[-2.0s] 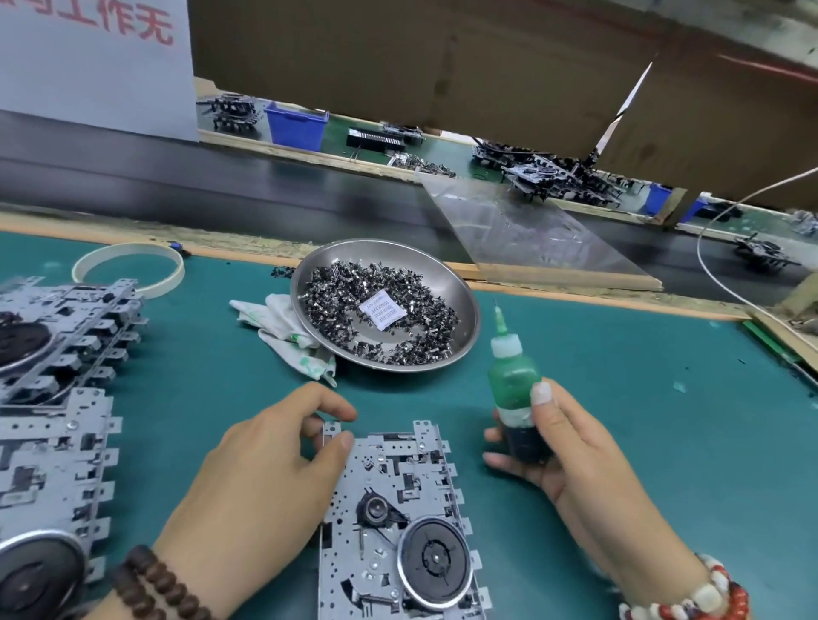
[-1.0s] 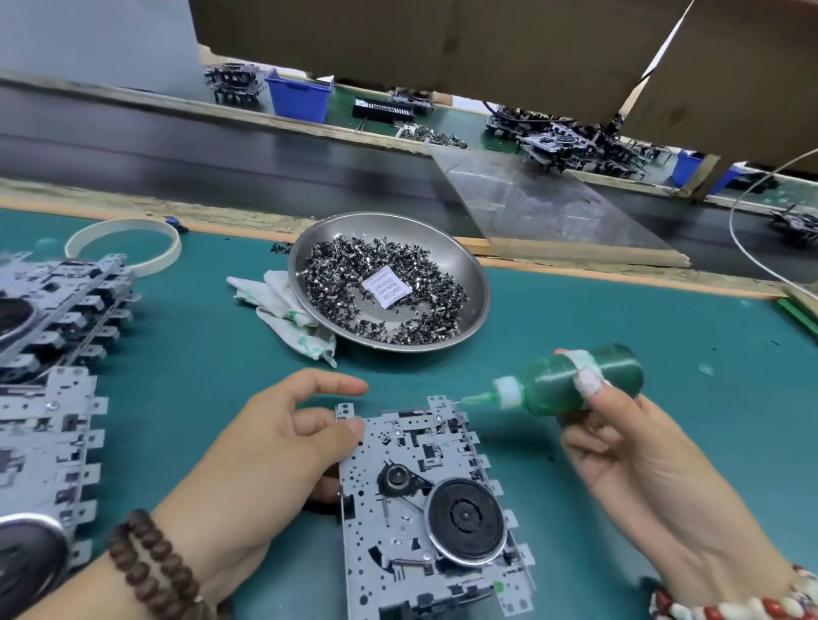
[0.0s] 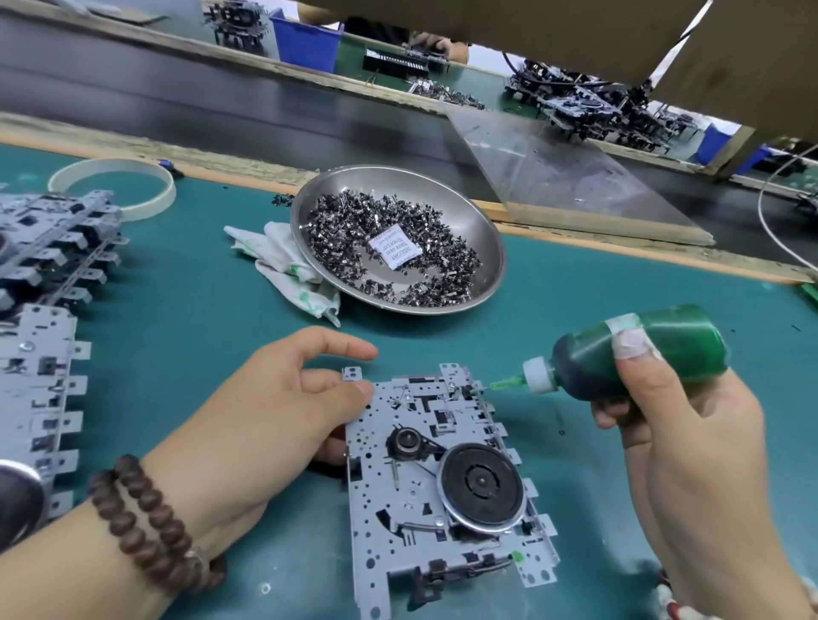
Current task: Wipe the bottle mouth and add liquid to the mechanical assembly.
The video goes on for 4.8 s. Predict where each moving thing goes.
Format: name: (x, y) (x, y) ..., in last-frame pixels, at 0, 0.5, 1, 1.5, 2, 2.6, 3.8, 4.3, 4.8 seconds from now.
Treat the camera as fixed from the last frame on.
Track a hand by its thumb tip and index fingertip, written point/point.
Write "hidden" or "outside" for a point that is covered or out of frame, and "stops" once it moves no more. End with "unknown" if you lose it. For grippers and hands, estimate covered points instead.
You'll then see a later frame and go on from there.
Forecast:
green squeeze bottle: (622, 355) (619, 352) (615, 350) (592, 341) (586, 337) (625, 360) (627, 366) stops
green-stained white cloth: (286, 268) (286, 268) (343, 291) (439, 356) (427, 359) (353, 308) (371, 316) stops
left hand: (372, 376)/(382, 349) (351, 319)/(347, 324) (353, 288)/(344, 300) (436, 333)/(462, 346) (427, 336)/(460, 337) (318, 277)/(344, 255) (340, 292)/(369, 273) stops
right hand: (643, 338)/(593, 331) (630, 345)/(596, 345) (631, 335)/(606, 333) (616, 329)/(571, 323) (601, 328)/(560, 320) (621, 342)/(612, 346) (633, 348)/(612, 352) (634, 344)/(614, 346) (643, 354)/(625, 349)

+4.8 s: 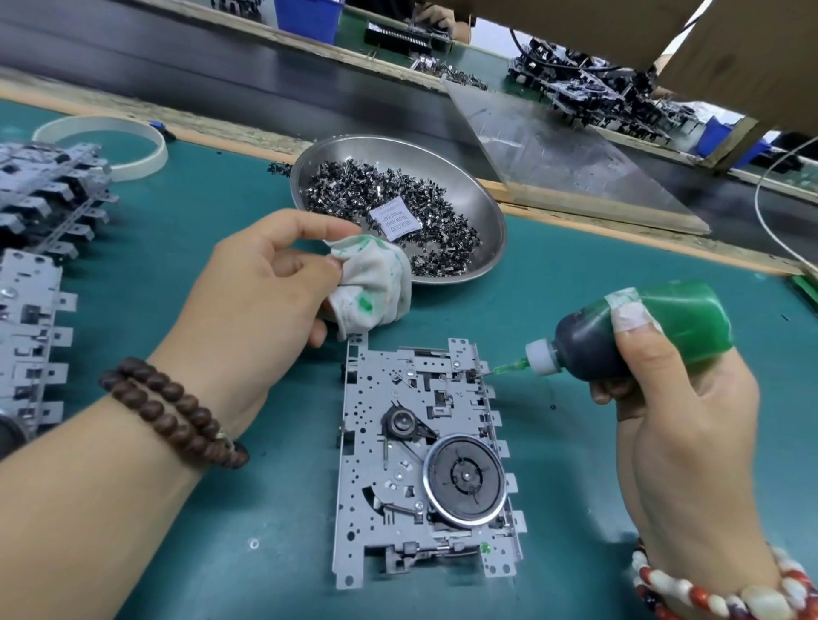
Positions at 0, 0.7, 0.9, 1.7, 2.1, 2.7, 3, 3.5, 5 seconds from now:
green squeeze bottle: (626, 334) (635, 331) (652, 330) (641, 330) (558, 351) (525, 374) (521, 374) (521, 375) (579, 354)
green-stained white cloth: (369, 283) (370, 282) (370, 282) (381, 303) (332, 271) (386, 298) (388, 302) (391, 306) (408, 302)
left hand: (338, 259)/(369, 239) (336, 261)/(367, 238) (335, 259)/(366, 237) (351, 278)/(395, 262) (289, 236)/(334, 194) (367, 278)/(402, 270) (372, 282)/(407, 278) (376, 281)/(411, 276) (381, 288)/(382, 256)
right hand: (639, 321)/(621, 318) (636, 306)/(622, 313) (661, 308)/(632, 315) (654, 306)/(622, 314) (601, 347)/(535, 328) (547, 359)/(492, 342) (547, 368)/(491, 345) (544, 359)/(490, 339) (567, 407)/(543, 332)

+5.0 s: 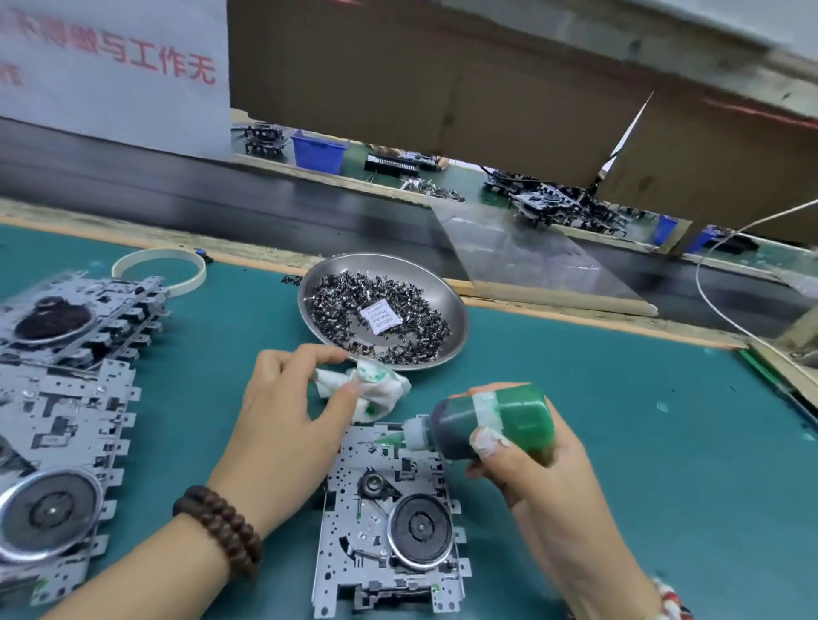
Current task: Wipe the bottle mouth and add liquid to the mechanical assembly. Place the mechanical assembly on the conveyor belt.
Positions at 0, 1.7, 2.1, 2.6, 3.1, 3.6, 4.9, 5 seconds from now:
green squeeze bottle: (483, 422) (498, 403) (499, 402) (519, 408) (514, 401) (518, 407) hidden hidden
green-stained white cloth: (368, 389) (388, 382) stops
grey mechanical assembly with flywheel: (387, 515) (375, 507) (375, 463) (378, 462) (397, 436) (409, 429) hidden hidden
left hand: (359, 375)/(361, 352) (311, 537)/(330, 453) (316, 487)/(327, 406) (321, 489)/(330, 411) (361, 474)/(340, 383) (383, 470)/(360, 383) unknown
right hand: (469, 458)/(465, 407) (519, 412)/(477, 386) (495, 412)/(482, 391) (542, 404)/(503, 391) (527, 423)/(484, 385) (541, 399)/(493, 386) unknown

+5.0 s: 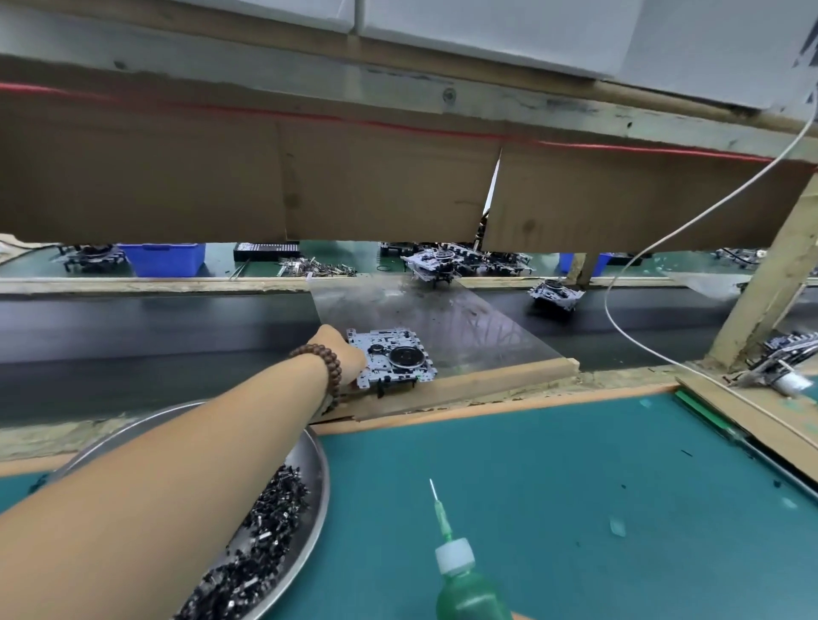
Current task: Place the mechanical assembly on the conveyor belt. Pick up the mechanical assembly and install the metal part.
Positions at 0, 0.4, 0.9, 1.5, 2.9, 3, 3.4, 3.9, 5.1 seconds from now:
green squeeze bottle: hidden hidden (405, 442) (394, 591) outside outside stops
grey mechanical assembly with flywheel: hidden hidden (388, 357) outside outside outside outside hidden hidden

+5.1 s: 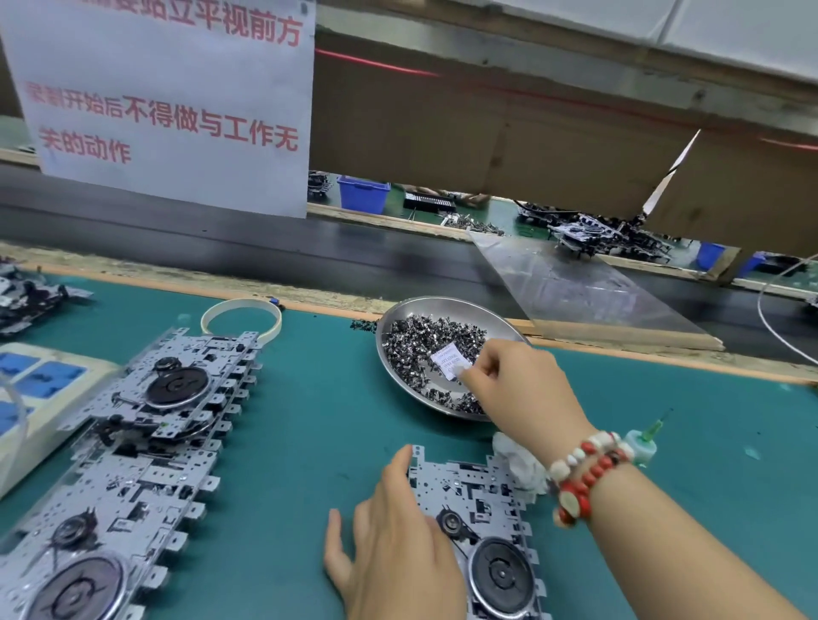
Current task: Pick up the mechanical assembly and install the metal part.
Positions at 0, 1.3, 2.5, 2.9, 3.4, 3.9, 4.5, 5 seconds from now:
grey mechanical assembly with flywheel: (473, 543) (486, 537) (481, 525) (481, 525) (481, 525) (487, 526) (488, 530) (485, 539)
tiny metal part: hidden hidden (494, 413) (489, 429) (497, 457) (498, 467) stops
left hand: (411, 492)/(393, 413) (467, 446)/(470, 408) (489, 411)/(494, 421) (488, 433)/(495, 430) (505, 453)/(509, 455) (502, 453)/(498, 470) (496, 466)/(497, 474) (495, 460)/(494, 475)
right hand: (458, 363)/(478, 384) (444, 391)/(442, 395) (487, 417)/(486, 411) (496, 434)/(499, 434) (487, 469)/(501, 471) (488, 472)/(491, 477) (488, 480)/(495, 489) (489, 478)/(493, 478)

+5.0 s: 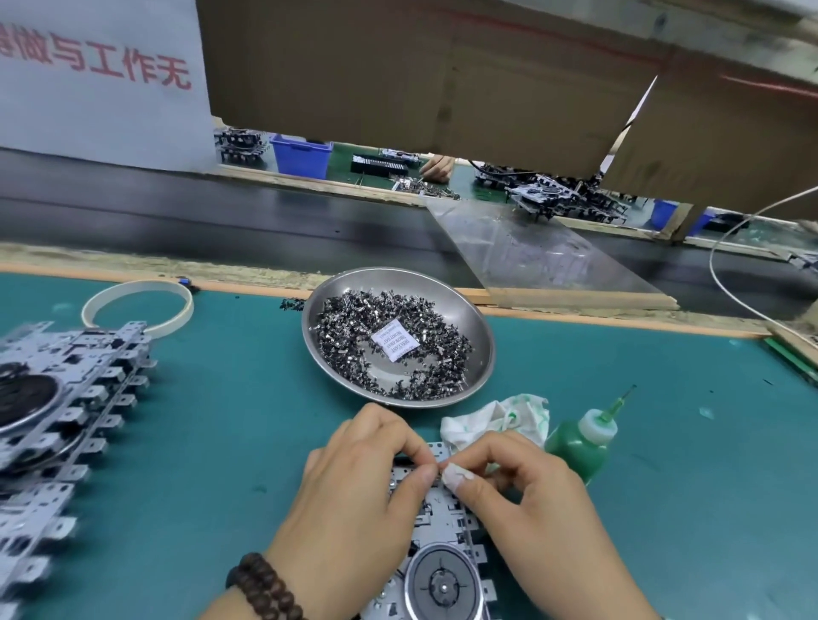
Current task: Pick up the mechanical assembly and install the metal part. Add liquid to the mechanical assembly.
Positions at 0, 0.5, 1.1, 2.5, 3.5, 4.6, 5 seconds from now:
green squeeze bottle: (578, 447) (578, 447) (578, 447) (578, 447) (578, 447) (608, 467) (603, 433)
grey mechanical assembly with flywheel: (429, 547) (417, 563) (416, 568) (420, 572) (418, 570) (432, 573) (432, 573)
left hand: (439, 455)/(436, 474) (435, 452)/(434, 472) (437, 455)/(431, 475) (434, 468)/(456, 483) (422, 465)/(460, 483) (397, 458)/(402, 464) (402, 472)/(406, 470)
right hand: (433, 476)/(436, 478) (441, 467)/(441, 486) (439, 469)/(436, 481) (437, 478)/(439, 462) (574, 518)/(576, 516) (618, 468)/(589, 436) (609, 422)/(609, 416)

